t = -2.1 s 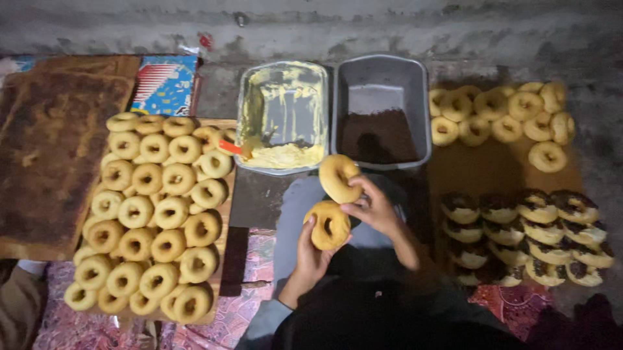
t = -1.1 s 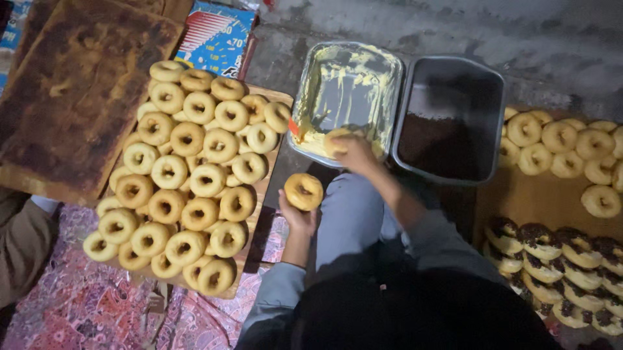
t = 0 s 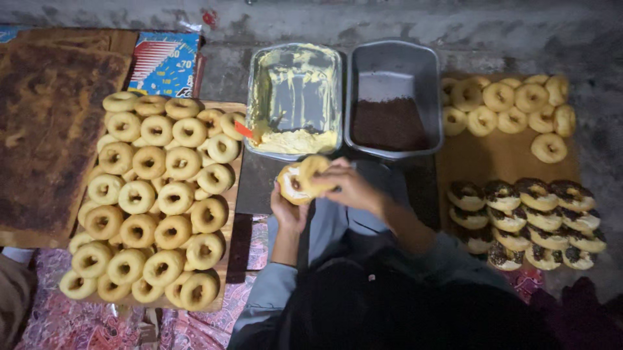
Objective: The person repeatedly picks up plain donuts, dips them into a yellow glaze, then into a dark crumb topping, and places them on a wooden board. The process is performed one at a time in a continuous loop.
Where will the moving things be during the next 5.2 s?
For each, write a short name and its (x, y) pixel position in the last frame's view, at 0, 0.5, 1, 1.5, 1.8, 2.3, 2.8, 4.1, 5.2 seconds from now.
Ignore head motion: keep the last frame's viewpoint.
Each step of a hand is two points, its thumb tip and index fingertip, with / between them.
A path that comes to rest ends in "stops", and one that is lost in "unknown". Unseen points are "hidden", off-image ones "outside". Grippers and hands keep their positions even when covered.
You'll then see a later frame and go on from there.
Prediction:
ring donut: (315, 175) (333, 174) (357, 153) (378, 133) (426, 155) (462, 176) stops
ring donut: (295, 184) (323, 186) (326, 175) (336, 194) (336, 190) (335, 188) (364, 201) (470, 158) (459, 156)
left hand: (275, 182)/(292, 168) (307, 178)/(325, 168) (306, 172)/(323, 163) (314, 189)/(331, 182) (315, 185)/(332, 179) (316, 181)/(332, 174) (347, 181)/(353, 178) (332, 168)/(349, 166) (333, 160)/(356, 161)
right hand: (320, 196)/(311, 177) (337, 191)/(335, 171) (365, 166)/(360, 145) (377, 140)/(373, 130) (451, 153)/(441, 146) (477, 176)/(482, 174) (376, 188)/(368, 180) (493, 159)/(491, 154) (519, 171)/(538, 147)

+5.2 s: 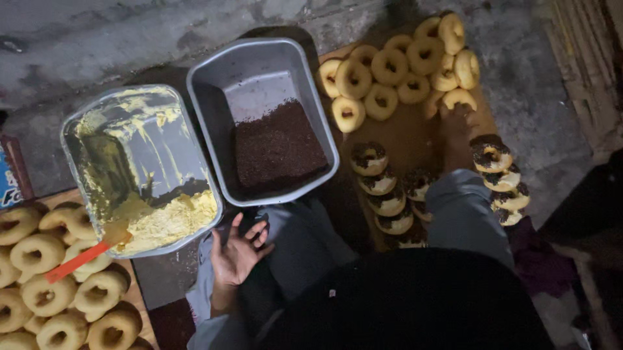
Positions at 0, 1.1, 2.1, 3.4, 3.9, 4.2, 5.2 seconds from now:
ring donut: (458, 103) hidden (402, 123) stops
ring donut: (353, 79) (381, 90) (418, 139) stops
ring donut: (331, 77) (331, 77) (331, 77) (196, 262) (159, 196) (152, 240) (188, 248)
ring donut: (348, 114) (348, 114) (339, 109) (195, 278) (161, 264) (163, 260) (185, 258)
left hand: (211, 231)/(241, 215) (208, 232)/(235, 217) (210, 231)/(237, 216) (160, 279)/(185, 253) (122, 284)/(139, 261) (129, 277)/(141, 253) (149, 275)/(168, 252)
right hand: (430, 134)/(441, 102) (371, 100)/(392, 84) (334, 84)/(344, 76) (201, 305)/(180, 287) (149, 224)/(132, 219) (161, 263)/(139, 261) (189, 290)/(166, 282)

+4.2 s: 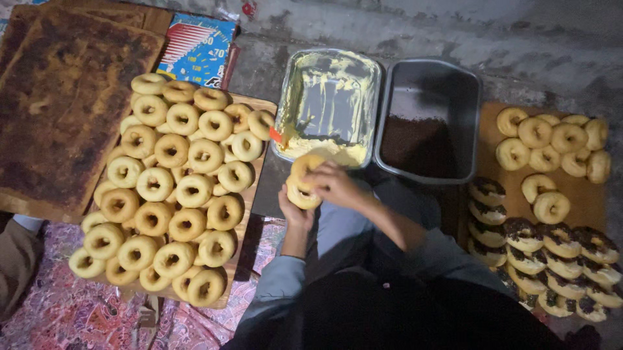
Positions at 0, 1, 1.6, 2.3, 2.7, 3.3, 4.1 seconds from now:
ring donut: (310, 171) (362, 186) (351, 198) (373, 183) (373, 182) (402, 159) (494, 174)
ring donut: (303, 192) (332, 194) (332, 192) (345, 196) (347, 190) (366, 214) (359, 213)
left hand: (283, 187)/(299, 175) (312, 190)/(332, 182) (315, 193)/(336, 182) (325, 191)/(345, 183) (333, 180)/(354, 172) (352, 201)/(359, 195) (350, 199)/(357, 194)
right hand: (318, 188)/(309, 177) (359, 210)/(359, 192) (353, 225)/(357, 204) (369, 204)/(374, 186) (376, 205)/(376, 182) (402, 167)/(399, 157) (515, 177)/(518, 173)

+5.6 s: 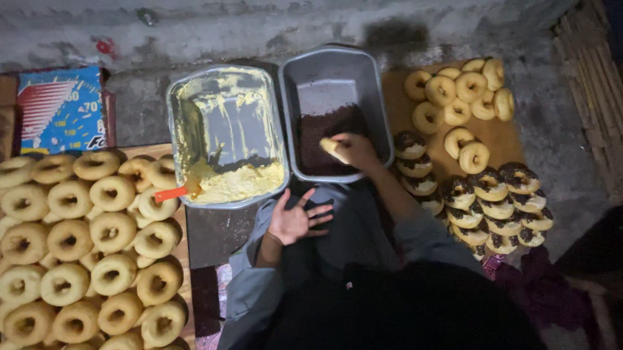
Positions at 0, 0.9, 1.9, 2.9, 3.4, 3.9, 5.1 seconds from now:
ring donut: (335, 150) (408, 126) (401, 128) stops
ring donut: (440, 90) (440, 90) (443, 92) (270, 216) (219, 173) (224, 174) (306, 146)
ring donut: (427, 118) (427, 118) (427, 118) (267, 216) (220, 218) (228, 215) (277, 207)
left hand: (287, 190)/(315, 190) (287, 190)/(317, 189) (281, 192)/(311, 189) (243, 217)/(262, 199) (184, 235)/(211, 210) (195, 229)/(212, 209) (251, 211)/(272, 197)
right hand: (339, 151)/(336, 142) (415, 123)/(422, 116) (446, 97)/(453, 94) (279, 221)/(276, 199) (224, 191)/(214, 181) (227, 193)/(217, 183) (315, 158)/(310, 142)

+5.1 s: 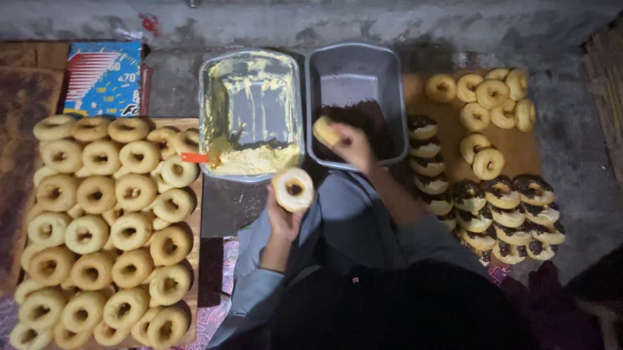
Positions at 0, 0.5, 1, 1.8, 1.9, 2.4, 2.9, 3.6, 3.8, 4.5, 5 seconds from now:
ring donut: (475, 148) (475, 148) (475, 148) (475, 148) (475, 148) (475, 148) (475, 148) (475, 148) (475, 148) (481, 153) (451, 144)
ring donut: (489, 163) (489, 163) (489, 163) (489, 163) (489, 163) (489, 163) (489, 163) (489, 163) (489, 163) (492, 150) (462, 138)
ring donut: (328, 133) (348, 141) (425, 112) (416, 113) stops
ring donut: (293, 190) (310, 202) (307, 202) (330, 205) (335, 191) (338, 129) (399, 132) (414, 93) stops
left hand: (269, 188)/(290, 178) (291, 195)/(309, 187) (288, 193)/(307, 186) (313, 183)/(334, 187) (307, 183)/(326, 185) (299, 174)/(321, 174) (296, 171)/(321, 173) (294, 168)/(324, 170) (293, 170)/(323, 171) (300, 168)/(330, 171) (304, 170)/(331, 174)
right hand: (335, 146)/(333, 130) (354, 139)/(350, 134) (442, 114)/(442, 108) (343, 187)/(330, 184) (348, 172)/(338, 170) (338, 137)/(335, 127) (422, 135)/(416, 126) (422, 94)/(426, 85) (434, 102)/(438, 90) (490, 152)/(500, 148) (448, 146)/(459, 140)

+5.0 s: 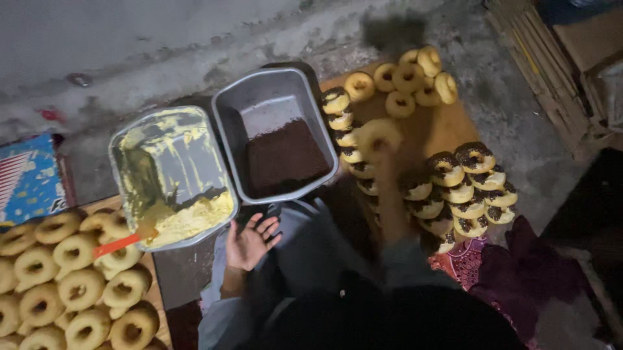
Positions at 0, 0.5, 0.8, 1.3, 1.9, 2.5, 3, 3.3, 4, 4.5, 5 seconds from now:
ring donut: (373, 144) (245, 234) (203, 254) (177, 258) (175, 262) (214, 255) (230, 253) (221, 247) (257, 245) stops
ring donut: (381, 136) (255, 217) (193, 245) (159, 243) (169, 262) (202, 260) (218, 245) (218, 258) (265, 149) (274, 160) (346, 94)
left hand: (231, 219)/(260, 213) (222, 241)/(240, 225) (181, 262)/(197, 241) (148, 273)/(167, 249) (147, 272)/(168, 250) (189, 257)/(209, 238) (205, 252)/(226, 235) (198, 249)/(218, 231) (229, 243)/(250, 231) stops
right hand: (370, 147)/(380, 137) (251, 229)/(254, 212) (199, 258)/(193, 239) (171, 253)/(159, 247) (184, 273)/(167, 263) (210, 274)/(197, 258) (219, 257)/(211, 242) (232, 270)/(215, 259) (263, 156)/(262, 146) (290, 150)/(282, 146) (360, 96)/(362, 90)

